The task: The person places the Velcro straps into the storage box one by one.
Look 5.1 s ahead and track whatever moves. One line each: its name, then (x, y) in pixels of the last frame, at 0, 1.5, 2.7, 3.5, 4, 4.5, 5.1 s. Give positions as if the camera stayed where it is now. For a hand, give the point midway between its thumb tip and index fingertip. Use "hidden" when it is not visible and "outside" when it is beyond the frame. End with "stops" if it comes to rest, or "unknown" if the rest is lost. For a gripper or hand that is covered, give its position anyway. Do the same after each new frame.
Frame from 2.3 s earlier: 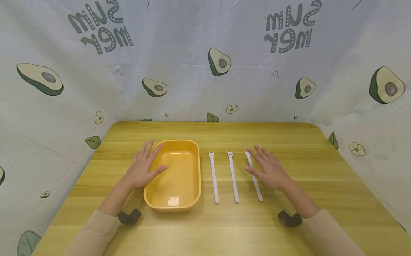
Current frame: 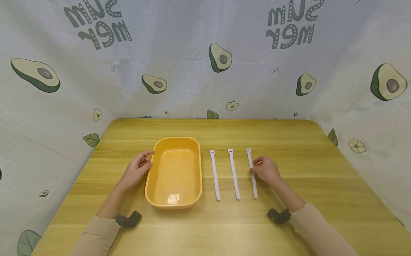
white Velcro strap: (252, 174) (243, 170) (215, 169) (199, 165) (189, 163) (179, 166) (166, 170)
right hand: (261, 169) (250, 163) (224, 161) (208, 158) (198, 156) (186, 158) (175, 162)

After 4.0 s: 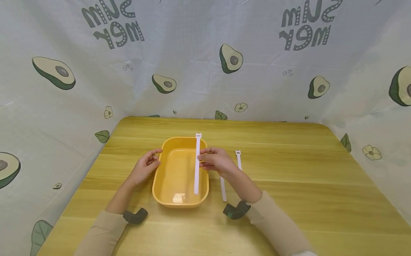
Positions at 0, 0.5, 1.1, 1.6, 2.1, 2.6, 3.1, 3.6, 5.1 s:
white Velcro strap: (197, 164) (187, 166) (174, 169) (172, 172) (172, 177) stops
right hand: (206, 157) (194, 158) (182, 161) (180, 166) (180, 172) (183, 171) (182, 171) (181, 171) (189, 168)

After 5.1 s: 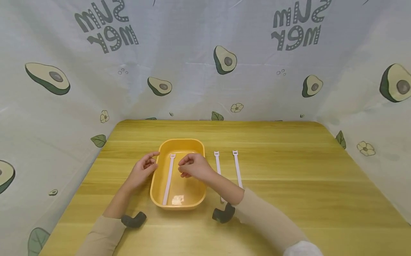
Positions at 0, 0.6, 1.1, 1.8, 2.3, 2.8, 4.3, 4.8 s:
white Velcro strap: (238, 174) (238, 174) (238, 174) (238, 174) (238, 174) (239, 176) (232, 174) (223, 174)
right hand: (186, 169) (204, 172) (216, 176) (241, 168) (249, 168) (246, 171) (240, 167) (230, 166)

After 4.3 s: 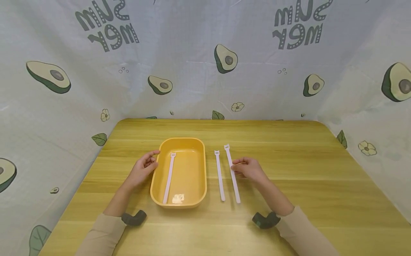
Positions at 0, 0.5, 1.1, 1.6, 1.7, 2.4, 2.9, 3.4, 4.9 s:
white Velcro strap: (232, 173) (223, 173) (205, 171) (191, 168) (189, 168) (177, 168) (174, 169) (174, 169) (176, 177)
right hand: (240, 166) (231, 166) (213, 164) (200, 161) (197, 160) (186, 160) (183, 162) (183, 162) (187, 172)

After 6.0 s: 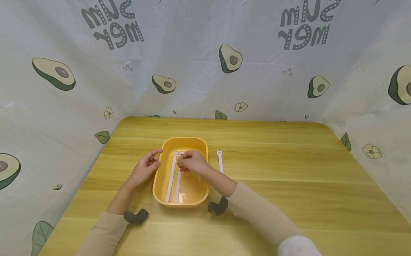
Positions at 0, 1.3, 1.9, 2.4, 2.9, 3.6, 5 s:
white Velcro strap: (221, 169) (221, 169) (221, 169) (222, 176) (221, 177) (221, 174) (202, 172)
right hand: (185, 164) (223, 163) (232, 167) (229, 169) (229, 169) (229, 167) (212, 163)

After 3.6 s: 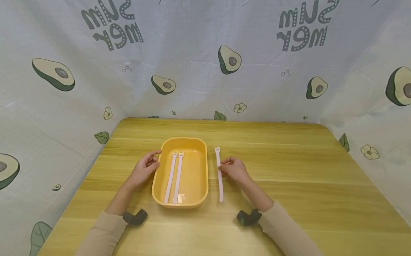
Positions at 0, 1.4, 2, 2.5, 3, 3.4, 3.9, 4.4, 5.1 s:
white Velcro strap: (220, 174) (202, 171) (188, 168) (179, 168) (177, 168) (177, 169) (179, 172) (182, 173) (183, 176)
right hand: (228, 167) (211, 163) (198, 160) (189, 160) (186, 161) (186, 162) (191, 163) (194, 165) (196, 170)

